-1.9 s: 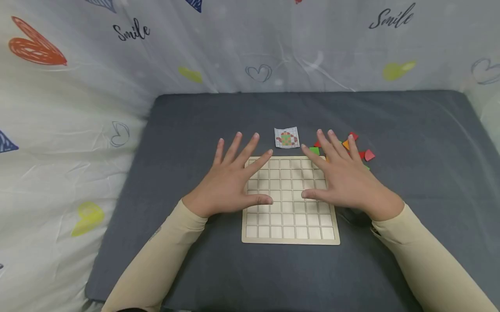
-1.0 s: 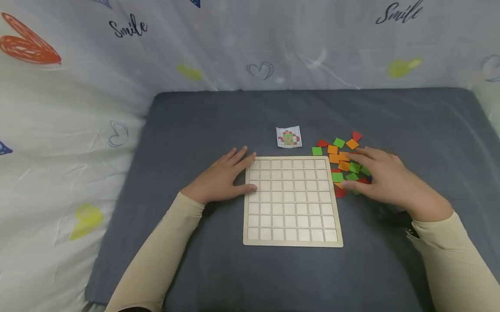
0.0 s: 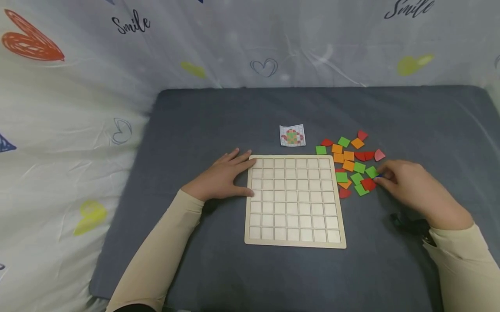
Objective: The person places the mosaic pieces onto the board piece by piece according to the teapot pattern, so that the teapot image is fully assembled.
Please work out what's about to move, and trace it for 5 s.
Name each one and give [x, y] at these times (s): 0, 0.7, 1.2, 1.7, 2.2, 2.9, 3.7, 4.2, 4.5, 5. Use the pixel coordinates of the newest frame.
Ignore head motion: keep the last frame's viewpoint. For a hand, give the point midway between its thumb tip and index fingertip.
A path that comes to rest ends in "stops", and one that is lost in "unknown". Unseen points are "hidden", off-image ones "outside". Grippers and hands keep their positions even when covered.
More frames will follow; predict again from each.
blue semicircle tile: [377, 178] [378, 175] [352, 159] [315, 158] [296, 160] [290, 162] stops
right hand: [375, 180] [377, 178] [353, 161] [318, 159] [297, 161] [292, 164] [288, 169] [294, 168] [306, 163] [332, 156]

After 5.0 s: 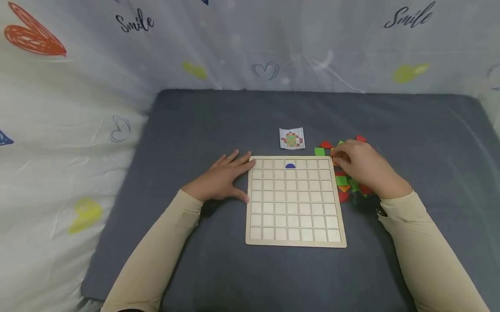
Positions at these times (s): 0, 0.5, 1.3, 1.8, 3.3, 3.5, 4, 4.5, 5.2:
orange square tile: [333, 152] [333, 150] [334, 151] [335, 148] [292, 171] stops
right hand: [330, 160] [331, 152] [333, 150] [333, 147] [292, 171] [291, 171] [291, 173] [295, 167] [323, 145]

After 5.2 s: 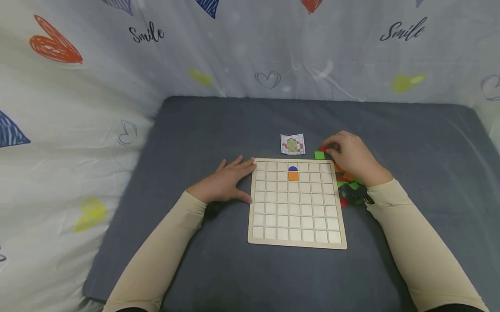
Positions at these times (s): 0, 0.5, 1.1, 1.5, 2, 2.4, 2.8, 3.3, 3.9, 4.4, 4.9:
red quarter-circle tile: [324, 148] [325, 149] [325, 149] [324, 149] [328, 144] [326, 149] [317, 159] [308, 168] [305, 176] stops
right hand: [323, 150] [323, 150] [324, 152] [323, 152] [327, 146] [323, 152] [315, 161] [305, 172] [303, 175] [300, 176] [300, 178]

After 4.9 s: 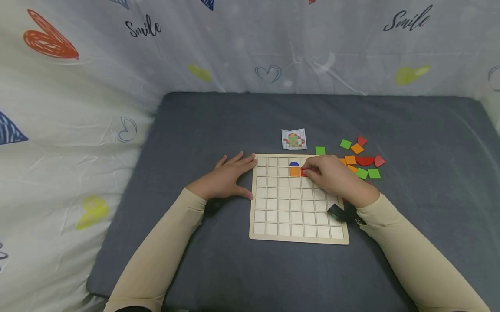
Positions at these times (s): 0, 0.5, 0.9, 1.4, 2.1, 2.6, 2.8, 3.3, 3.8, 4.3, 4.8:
red quarter-circle tile: [346, 198] [346, 198] [346, 198] [346, 198] [346, 198] [347, 197] [346, 195] [340, 183] [315, 168] [299, 169] [285, 169]
right hand: [301, 174] [304, 169] [313, 178] [334, 189] [342, 200] [342, 200] [342, 199] [337, 188] [313, 171] [296, 169] [283, 169]

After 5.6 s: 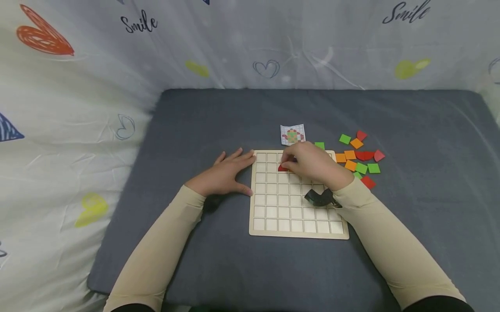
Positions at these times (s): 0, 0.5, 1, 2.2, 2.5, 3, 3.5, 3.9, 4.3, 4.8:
green square tile: [320, 145] [320, 145] [320, 145] [318, 146] [318, 146] [318, 145] [312, 156] [306, 174] stops
right hand: [281, 167] [280, 168] [280, 167] [316, 146] [316, 146] [318, 144] [313, 155] [306, 173] [306, 177] [304, 177]

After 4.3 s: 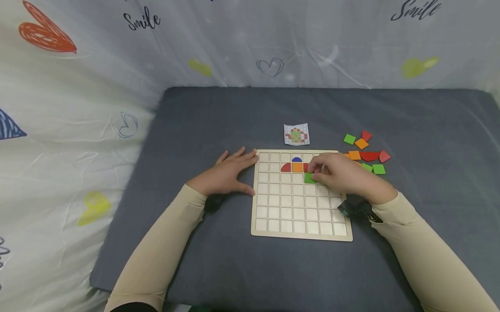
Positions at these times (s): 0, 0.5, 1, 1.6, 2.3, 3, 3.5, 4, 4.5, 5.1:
green square tile: [349, 139] [349, 139] [349, 139] [349, 139] [349, 140] [347, 143] [330, 147] [308, 157] [296, 175] [297, 178]
right hand: [309, 178] [308, 177] [308, 178] [326, 160] [345, 139] [345, 143] [329, 146] [308, 159] [294, 176] [294, 179]

